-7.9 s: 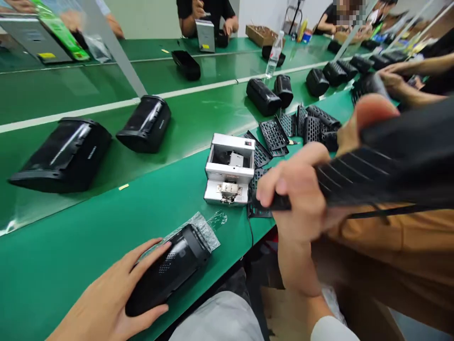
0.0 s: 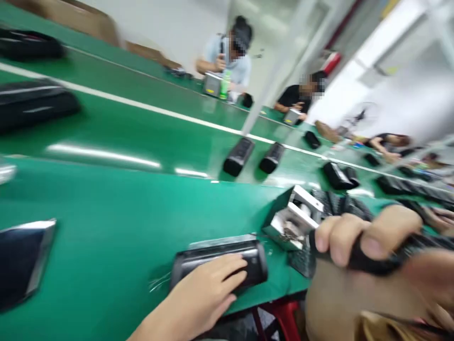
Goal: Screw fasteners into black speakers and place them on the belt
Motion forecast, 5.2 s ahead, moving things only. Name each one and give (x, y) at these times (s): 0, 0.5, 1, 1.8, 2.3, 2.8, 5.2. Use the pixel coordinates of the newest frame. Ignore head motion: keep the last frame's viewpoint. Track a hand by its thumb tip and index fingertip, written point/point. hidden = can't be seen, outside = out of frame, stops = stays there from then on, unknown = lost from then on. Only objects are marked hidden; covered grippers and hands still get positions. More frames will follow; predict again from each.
black speaker: (220, 268) (221, 270) (222, 272) hidden hidden (211, 262) (214, 259)
black electric screwdriver: (411, 251) (385, 211) (349, 223) hidden hidden outside (439, 265)
right hand: (406, 243)/(351, 256) (332, 204)/(351, 197) (270, 220)/(284, 210) unknown

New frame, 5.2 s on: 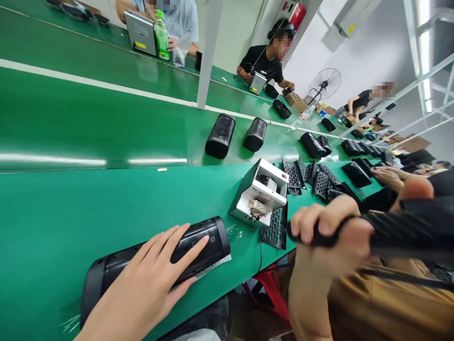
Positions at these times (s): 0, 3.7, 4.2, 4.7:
black speaker: (156, 268) (170, 263) (191, 251) (168, 262)
black electric screwdriver: (404, 232) hidden outside (421, 280)
left hand: (185, 265)/(206, 236) (149, 300)/(128, 252) (172, 322)/(154, 250) (140, 290)/(122, 252)

